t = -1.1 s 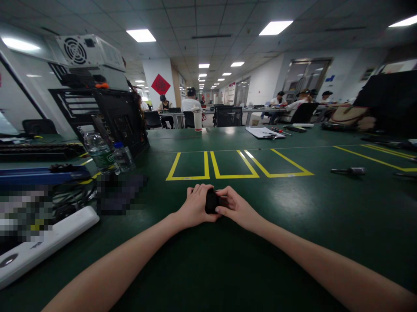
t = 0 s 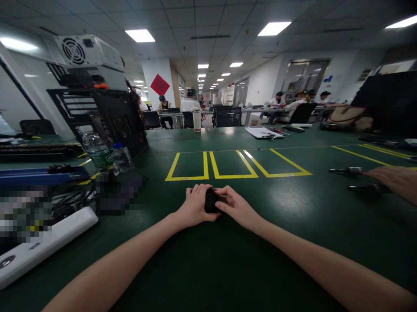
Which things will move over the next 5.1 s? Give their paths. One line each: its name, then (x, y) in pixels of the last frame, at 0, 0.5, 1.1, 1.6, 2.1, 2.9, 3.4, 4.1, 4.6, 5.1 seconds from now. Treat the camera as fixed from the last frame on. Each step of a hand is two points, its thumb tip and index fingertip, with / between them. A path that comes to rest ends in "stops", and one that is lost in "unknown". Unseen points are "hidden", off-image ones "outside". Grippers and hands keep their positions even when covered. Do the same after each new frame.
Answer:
black computer mouse: (210, 200) (211, 200) (211, 199) (206, 192) (207, 194) (70, 268) (161, 210) (214, 200) stops
left hand: (218, 215)/(215, 190) (218, 215)/(215, 189) (219, 212)/(212, 189) (215, 197)/(209, 186) (216, 206)/(211, 188) (83, 275)/(90, 242) (173, 220)/(172, 201) (223, 215)/(224, 188) stops
right hand: (218, 205)/(215, 196) (218, 208)/(216, 195) (223, 201)/(218, 192) (223, 206)/(224, 189) (222, 209)/(218, 192) (58, 285)/(79, 251) (164, 214)/(165, 205) (222, 202)/(219, 194) (221, 205)/(219, 195) (221, 200)/(219, 193)

